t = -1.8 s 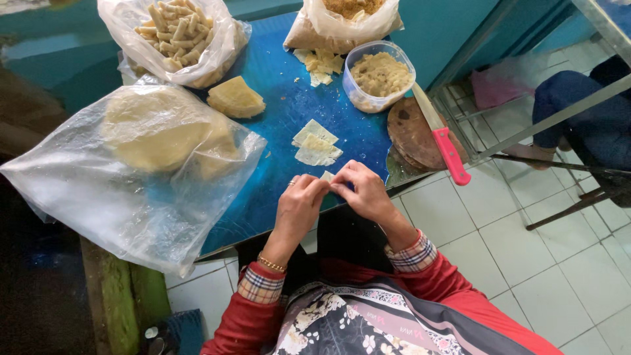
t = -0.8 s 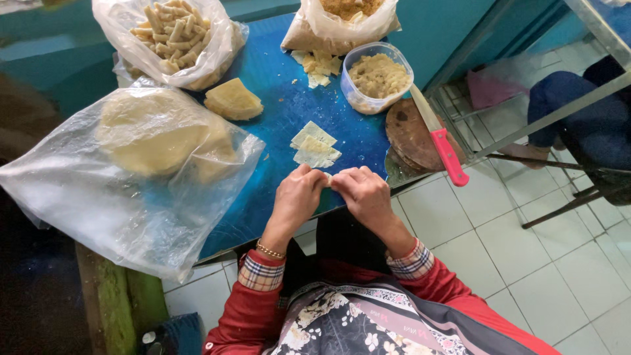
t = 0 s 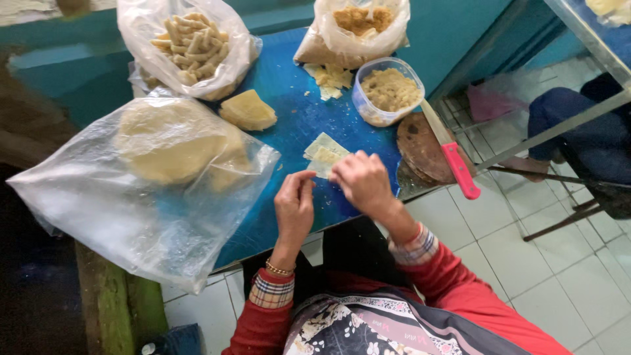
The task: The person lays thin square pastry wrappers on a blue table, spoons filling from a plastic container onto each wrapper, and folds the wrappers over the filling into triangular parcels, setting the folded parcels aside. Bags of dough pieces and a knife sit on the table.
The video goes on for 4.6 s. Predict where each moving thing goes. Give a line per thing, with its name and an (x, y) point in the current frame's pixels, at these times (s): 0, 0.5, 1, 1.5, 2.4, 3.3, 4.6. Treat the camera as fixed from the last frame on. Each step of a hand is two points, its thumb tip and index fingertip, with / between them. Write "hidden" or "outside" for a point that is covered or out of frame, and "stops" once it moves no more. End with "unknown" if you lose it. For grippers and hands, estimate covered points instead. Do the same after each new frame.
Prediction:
small filling spoon: hidden hidden hidden (370, 21) (343, 158) (365, 90) (362, 23)
left hand: (309, 179)/(314, 172) (323, 186)/(324, 180) (328, 189)/(327, 186) (324, 186)/(324, 183) (317, 172)/(327, 163) (306, 169)/(306, 165) (315, 168)/(309, 169)
right hand: (328, 172)/(332, 166) outside (373, 39)/(375, 33) (383, 15)/(381, 20) (348, 156)/(350, 156) (380, 91)/(374, 91) (344, 168)/(351, 163)

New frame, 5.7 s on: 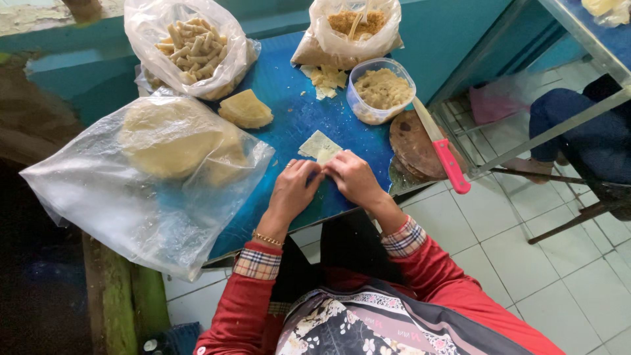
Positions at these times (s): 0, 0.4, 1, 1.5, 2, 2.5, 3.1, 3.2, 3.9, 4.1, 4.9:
thin pale pastry wrapper: (325, 161) (326, 174) (329, 177) (327, 175) (327, 174) (326, 174) (326, 175) (326, 176) (328, 177) (326, 174) hidden
left hand: (321, 176)/(318, 174) (323, 183)/(322, 182) (325, 186)/(327, 184) (324, 180)/(325, 177) (326, 180)/(328, 178) (324, 177)/(319, 171) (327, 185)/(325, 184) (326, 183)/(324, 183) (326, 182)/(323, 181) (326, 179)/(322, 178) (306, 165)/(309, 159)
right hand: (327, 173)/(328, 170) (329, 183)/(331, 179) (340, 195)/(335, 181) (335, 179)/(333, 173) (336, 184)/(336, 175) (336, 182)/(333, 176) (331, 180)/(333, 178) (333, 179)/(333, 175) (331, 181)/(332, 174) (330, 181)/(331, 177) (317, 135)/(310, 122)

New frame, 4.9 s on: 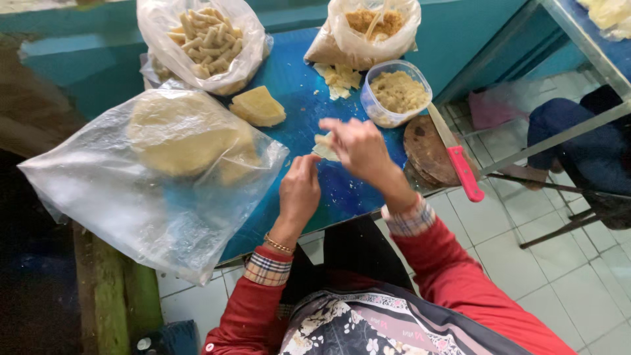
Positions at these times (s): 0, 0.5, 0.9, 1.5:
left hand: (315, 165)/(318, 159) (327, 173)/(326, 167) (325, 179)/(324, 163) (332, 177)/(325, 156)
right hand: (328, 136)/(322, 122) outside (382, 24)/(387, 25) (372, 30)/(371, 30)

